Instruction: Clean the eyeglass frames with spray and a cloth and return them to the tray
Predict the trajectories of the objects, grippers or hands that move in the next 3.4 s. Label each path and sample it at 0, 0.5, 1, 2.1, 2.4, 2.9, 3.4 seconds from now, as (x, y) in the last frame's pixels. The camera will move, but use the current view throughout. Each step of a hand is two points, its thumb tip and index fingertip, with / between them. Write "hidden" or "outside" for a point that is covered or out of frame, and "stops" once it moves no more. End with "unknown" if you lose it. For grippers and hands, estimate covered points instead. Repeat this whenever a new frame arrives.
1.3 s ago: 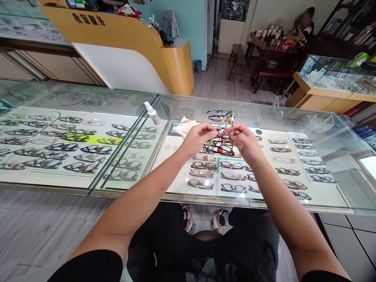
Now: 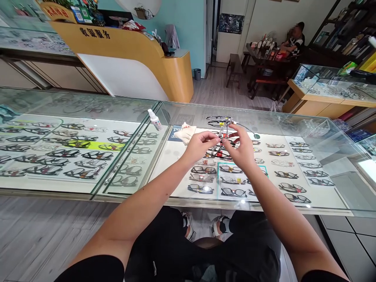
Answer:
thin-rimmed eyeglasses with tag: (226, 132) (227, 132) (209, 117) (225, 128) (230, 125) stops
small white spray bottle: (155, 120) (155, 120) (155, 120) (155, 120) (156, 120) (157, 120) (178, 125)
left hand: (223, 140)/(219, 141) (223, 139)/(218, 139) (211, 126)/(208, 129) (212, 131)/(212, 130) (166, 114)/(152, 103) (166, 122)/(159, 118) (157, 102)/(182, 129)
right hand: (224, 140)/(226, 127) (226, 140)/(229, 127) (234, 134)/(240, 130) (219, 142)/(217, 138) (225, 139)/(221, 135) (229, 137)/(225, 133) (228, 138)/(223, 135)

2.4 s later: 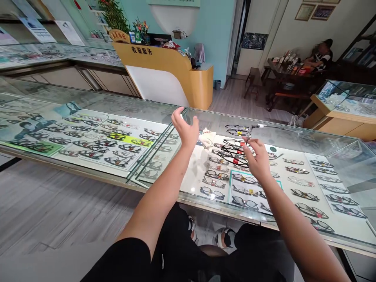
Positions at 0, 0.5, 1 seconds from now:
small white spray bottle: (184, 123) (184, 123) (206, 129)
left hand: (194, 119)/(185, 109) (191, 126)/(185, 121) (194, 109)/(208, 133)

